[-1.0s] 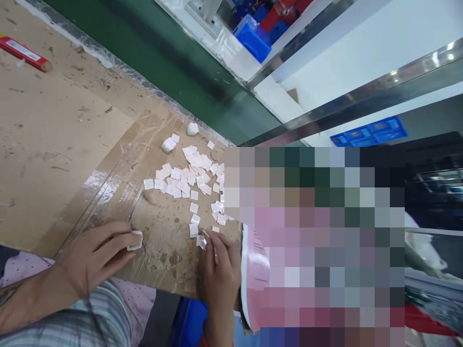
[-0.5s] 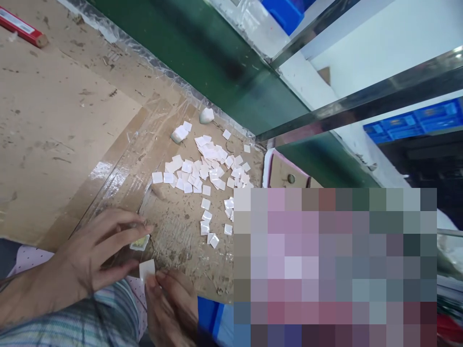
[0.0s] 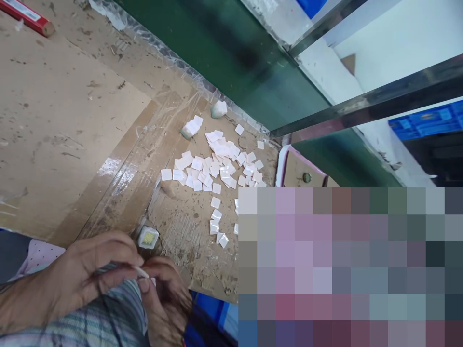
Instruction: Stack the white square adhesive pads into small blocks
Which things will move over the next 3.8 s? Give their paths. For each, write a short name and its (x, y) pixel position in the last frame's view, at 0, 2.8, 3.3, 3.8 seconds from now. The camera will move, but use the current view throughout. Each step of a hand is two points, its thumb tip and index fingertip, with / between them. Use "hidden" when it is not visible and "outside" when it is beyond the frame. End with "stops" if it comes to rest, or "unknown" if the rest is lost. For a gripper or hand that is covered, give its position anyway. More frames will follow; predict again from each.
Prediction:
white square adhesive pad: (142, 273) (152, 233) (151, 233) (150, 230)
right hand: (147, 275)/(138, 272) (157, 248)/(159, 226) (145, 266)/(155, 237) (138, 264)/(159, 234)

